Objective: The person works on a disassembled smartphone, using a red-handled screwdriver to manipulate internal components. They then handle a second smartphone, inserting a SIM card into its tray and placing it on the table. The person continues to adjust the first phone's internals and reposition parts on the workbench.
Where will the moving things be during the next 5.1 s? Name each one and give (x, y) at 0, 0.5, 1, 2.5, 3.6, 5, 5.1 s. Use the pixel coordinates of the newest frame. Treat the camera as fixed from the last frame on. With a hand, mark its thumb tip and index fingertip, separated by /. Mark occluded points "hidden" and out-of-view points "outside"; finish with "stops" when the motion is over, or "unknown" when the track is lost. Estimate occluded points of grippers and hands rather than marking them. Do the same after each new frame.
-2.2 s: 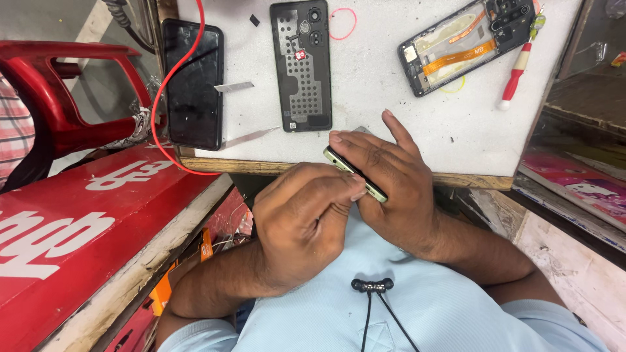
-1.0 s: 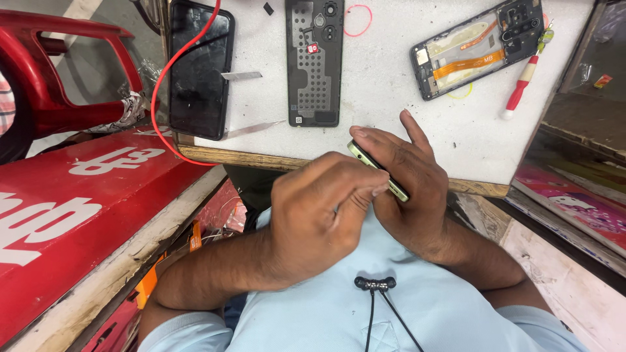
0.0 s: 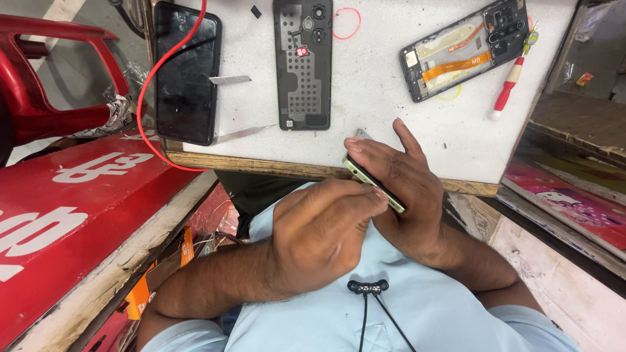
green-edged smartphone: (374, 182) (384, 191) (386, 193) (390, 188) (391, 173) (410, 164) (410, 165)
left hand: (370, 198)/(374, 195) (366, 196)/(368, 188) (379, 202)/(384, 199) (363, 205)/(369, 194) (264, 92)/(261, 76) (424, 198)/(425, 189) (421, 194)/(422, 189)
right hand: (359, 180)/(356, 150) (359, 193)/(356, 163) (364, 193)/(355, 166) (375, 205)/(375, 183) (383, 212)/(378, 190) (395, 190)/(392, 171) (395, 190)/(392, 171)

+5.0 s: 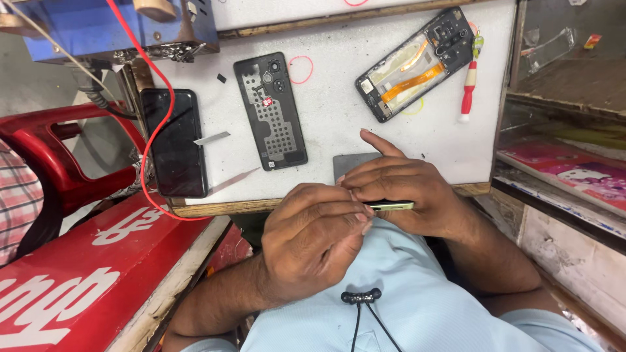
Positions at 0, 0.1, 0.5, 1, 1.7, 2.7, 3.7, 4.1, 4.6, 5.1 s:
green-edged smartphone: (370, 188) (370, 188) (366, 187) (361, 192) (359, 190) (377, 234) (340, 171) (347, 161) (325, 185) (362, 173)
red charging cable: (155, 135) (155, 135) (155, 135) (155, 135) (155, 135) (155, 135) (155, 135) (79, 249) (121, 131) (134, 117)
left hand: (372, 223)/(364, 218) (369, 220)/(361, 219) (365, 214)/(359, 217) (335, 208)/(325, 202) (332, 207)/(320, 207) (229, 143)/(226, 133) (155, 191)/(139, 183) (142, 257)/(149, 246) (278, 210)/(270, 191) (260, 172)/(250, 168)
right hand: (361, 214)/(353, 198) (362, 213)/(353, 197) (361, 205)/(344, 189) (350, 204)/(335, 184) (349, 201)/(329, 183) (368, 275)/(349, 257) (319, 185)/(317, 163) (314, 174)/(300, 141) (330, 201)/(323, 197) (335, 203)/(322, 165)

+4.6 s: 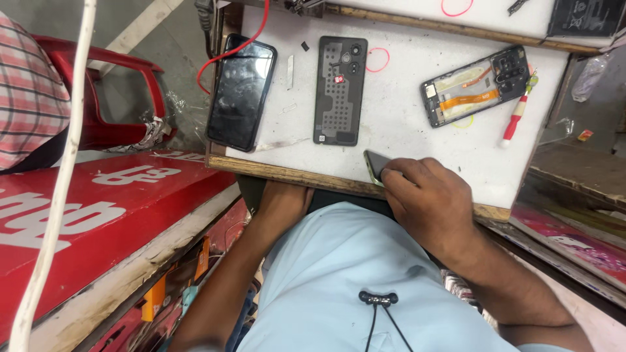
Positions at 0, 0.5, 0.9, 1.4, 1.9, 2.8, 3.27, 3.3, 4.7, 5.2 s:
green-edged smartphone: (386, 170) (413, 173) (417, 172) (420, 168) (407, 168) (456, 246) (410, 206) (406, 202) (397, 174) (397, 178)
red charging cable: (210, 64) (206, 61) (210, 141) (246, 149) (229, 72) (201, 70) (212, 106) (210, 111) (233, 72) (230, 78)
left hand: (311, 191)/(308, 171) (296, 153)/(286, 147) (273, 216)/(271, 188) (288, 232)/(300, 219) (320, 187)/(333, 173) (203, 133)/(199, 126) (306, 243)/(305, 182) (346, 273)/(350, 195) (357, 192)/(351, 173) (354, 186)/(352, 179)
right hand: (392, 184)/(389, 178) (378, 195)/(382, 154) (378, 194)/(388, 148) (351, 248)/(341, 226) (380, 201)/(387, 155) (529, 317)/(538, 303) (406, 248)/(436, 201) (393, 241)/(428, 182) (384, 194)/(391, 152) (384, 197)/(385, 162)

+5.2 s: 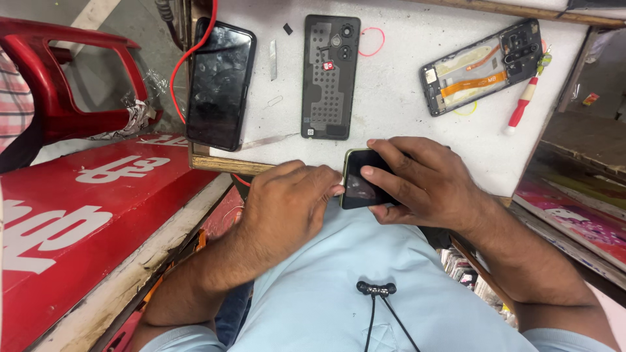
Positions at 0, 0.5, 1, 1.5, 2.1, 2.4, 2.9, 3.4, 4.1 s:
green-edged smartphone: (381, 178) (360, 128) (351, 121) (351, 113) stops
red charging cable: (174, 83) (181, 79) (180, 79) (169, 70) stops
thin metal blade: (273, 60) (273, 60) (273, 60) (273, 60) (273, 60) (273, 60) (273, 60) (268, 51) (273, 37)
left hand: (334, 190)/(331, 183) (274, 146)/(257, 122) (277, 151)/(268, 128) (265, 109)/(256, 85) (266, 113)/(258, 109) (267, 102)/(260, 101) outside (277, 64)/(259, 58) (245, 67)/(211, 5)
right hand: (368, 199)/(365, 165) (348, 169)/(310, 123) (374, 149)/(365, 111) (571, 193)/(552, 191) (480, 189)/(479, 181) (436, 179)/(449, 165) (427, 176)/(445, 157) (428, 176)/(443, 154) (427, 166)/(439, 154)

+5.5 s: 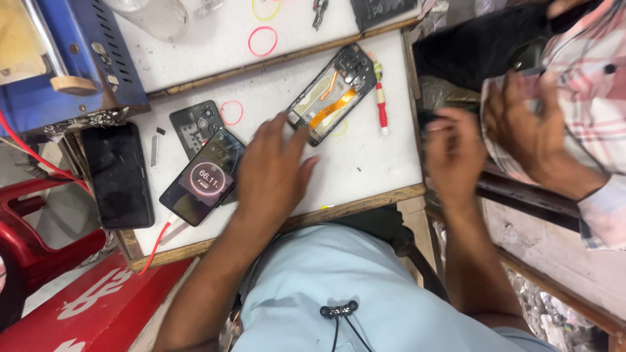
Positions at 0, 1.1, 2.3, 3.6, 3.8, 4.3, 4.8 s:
green-edged smartphone: (203, 177) (203, 177) (203, 177) (203, 177) (203, 177) (187, 202) (193, 198)
disassembled phone with orange flex cables: (331, 95) (312, 140) (309, 185) (317, 155) stops
pink rubber band: (231, 112) (231, 112) (237, 119) (311, 78) (325, 70) hidden hidden
left hand: (315, 164)/(304, 127) (317, 191)/(298, 154) (304, 233)/(286, 198) (190, 223)/(153, 213) (199, 231)/(148, 215) (241, 198)/(195, 158) (324, 199)/(306, 160)
right hand: (439, 123)/(441, 110) (354, 165)/(351, 158) (257, 130)/(247, 127) (348, 81)/(354, 77) (327, 79)/(335, 77) (342, 69)/(334, 57) (382, 127)/(378, 114)

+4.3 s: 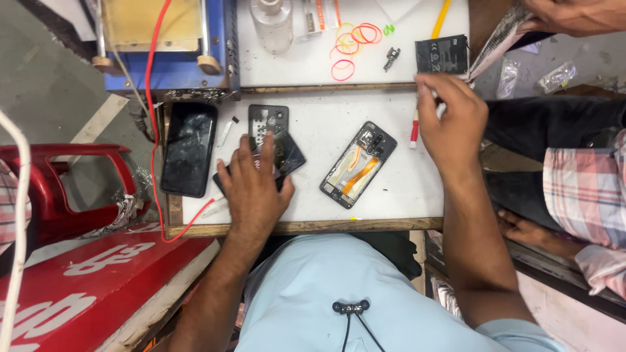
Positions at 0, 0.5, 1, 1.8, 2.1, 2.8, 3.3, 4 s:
green-edged smartphone: (262, 164) (275, 160) stops
disassembled phone with orange flex cables: (358, 164) (358, 164) (387, 170) (370, 166) (366, 166) (378, 167) (386, 155) (386, 155)
black phone battery: (442, 55) (442, 55) (442, 55) (442, 55) (449, 48) (334, 172) (371, 173) (386, 185)
left hand: (289, 180)/(267, 131) (366, 200)/(363, 160) (382, 212)/(387, 171) (392, 86)/(397, 46) (430, 76)/(442, 45) (328, 179)/(333, 165) (363, 194)/(353, 174) (370, 202)/(354, 197)
right hand: (425, 89)/(422, 77) (436, 150)/(436, 137) (414, 159)/(403, 149) (401, 168)/(397, 146) (391, 172)/(391, 144) (393, 168)/(406, 130) (388, 176)/(377, 168) (392, 182)/(391, 181)

